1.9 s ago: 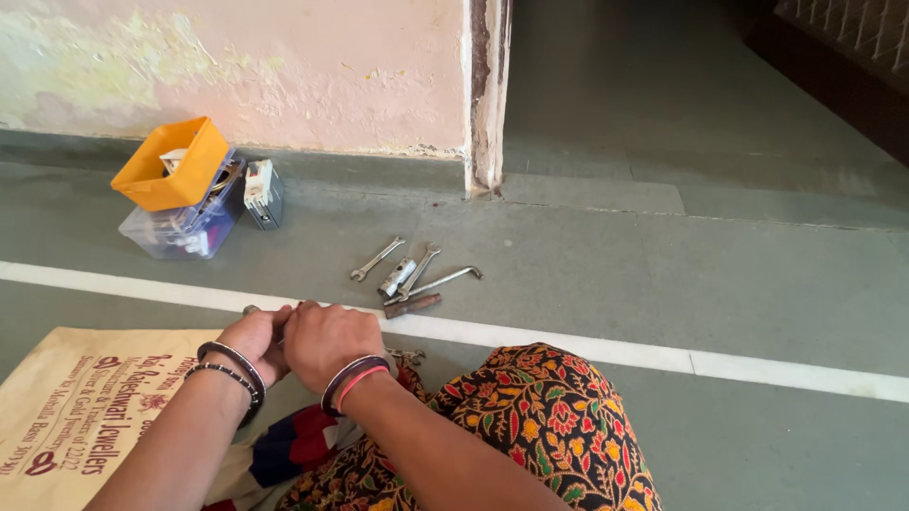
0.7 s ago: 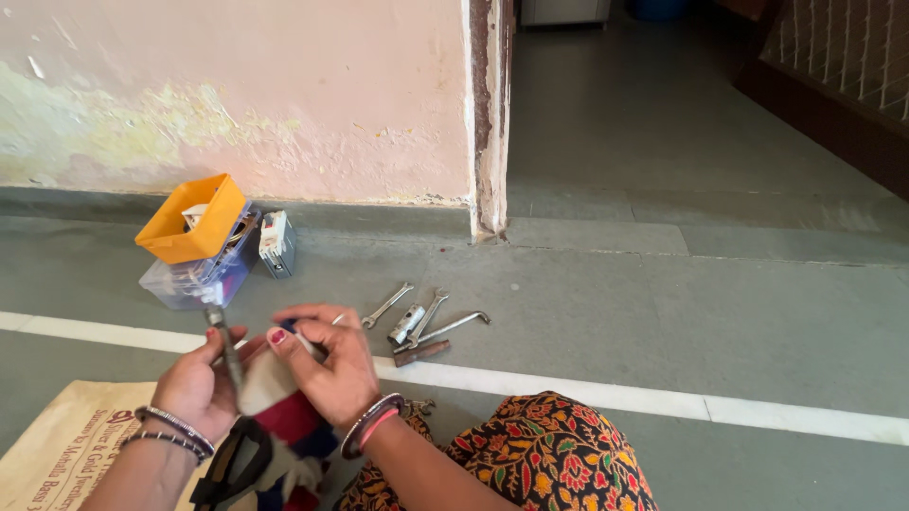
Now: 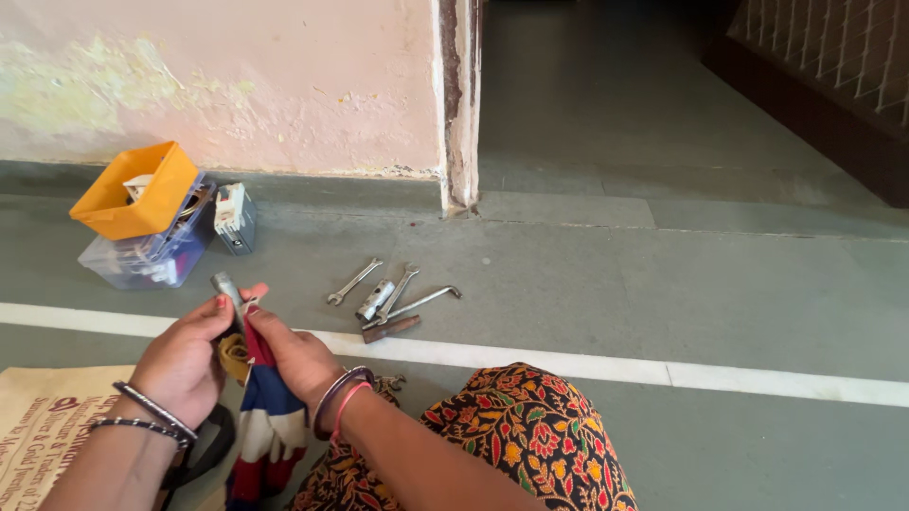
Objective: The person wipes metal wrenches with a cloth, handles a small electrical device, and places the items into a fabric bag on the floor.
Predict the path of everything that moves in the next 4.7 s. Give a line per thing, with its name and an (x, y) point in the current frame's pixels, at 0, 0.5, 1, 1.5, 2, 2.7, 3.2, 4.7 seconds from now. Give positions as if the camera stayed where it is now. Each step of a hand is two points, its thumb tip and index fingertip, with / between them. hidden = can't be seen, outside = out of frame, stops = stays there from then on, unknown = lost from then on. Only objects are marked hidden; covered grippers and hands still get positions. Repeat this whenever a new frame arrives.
red, navy and cream cloth: (266, 405) (280, 426) (284, 430) (286, 428) (292, 428) (293, 396) (304, 441) outside
long metal socket wrench: (236, 307) (231, 334) (234, 326) (235, 319) (247, 320) (181, 339) (250, 407) (151, 417)
left hand: (226, 300)/(259, 294) (224, 309)/(234, 318) (234, 321)/(243, 305) (256, 315)/(263, 303) (258, 314)/(271, 313) (176, 319)/(191, 320) (279, 305)/(299, 356) (143, 381)/(158, 368)
right hand: (252, 311)/(242, 345) (235, 380)/(274, 366) (237, 372)/(274, 362) (239, 366)/(275, 360) (257, 364)/(281, 350) (248, 354)/(304, 327) (300, 301)/(319, 318) (147, 489)/(169, 441)

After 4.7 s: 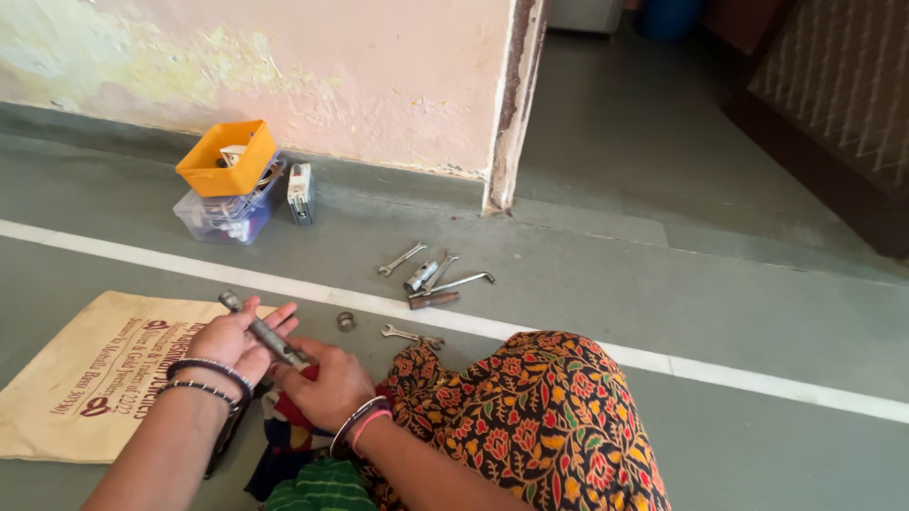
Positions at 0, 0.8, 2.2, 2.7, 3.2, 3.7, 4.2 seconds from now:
red, navy and cream cloth: (288, 426) (287, 445) (251, 439) (328, 396) (418, 375) (406, 350) (417, 343)
long metal socket wrench: (263, 334) (278, 391) (181, 358) hidden hidden hidden hidden
short silver tubular socket: (420, 277) (420, 277) (420, 277) (420, 277) (420, 277) (420, 277) (388, 274)
cream printed fabric bag: (121, 376) (121, 376) (123, 374) (229, 344) stops
left hand: (248, 310)/(258, 303) (252, 415)/(234, 385) (159, 365)/(136, 362) (273, 367)/(260, 332) (381, 338)/(374, 304) (403, 312)/(412, 272) (384, 260)/(387, 271)
right hand: (278, 374)/(285, 348) (298, 403)/(308, 394) (175, 375)/(207, 341) (308, 341)/(324, 341) (415, 323)/(434, 300) (420, 296)/(427, 276) (410, 285)/(405, 280)

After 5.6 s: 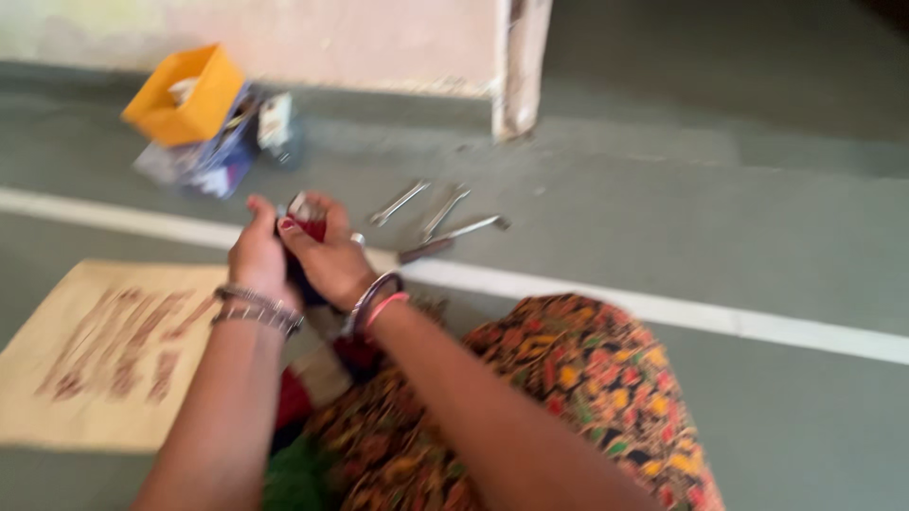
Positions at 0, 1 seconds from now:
red, navy and cream cloth: (313, 334) (279, 384)
left hand: (250, 189)/(300, 204) (214, 286)/(254, 294)
right hand: (290, 226)/(309, 203) (285, 292)/(288, 306)

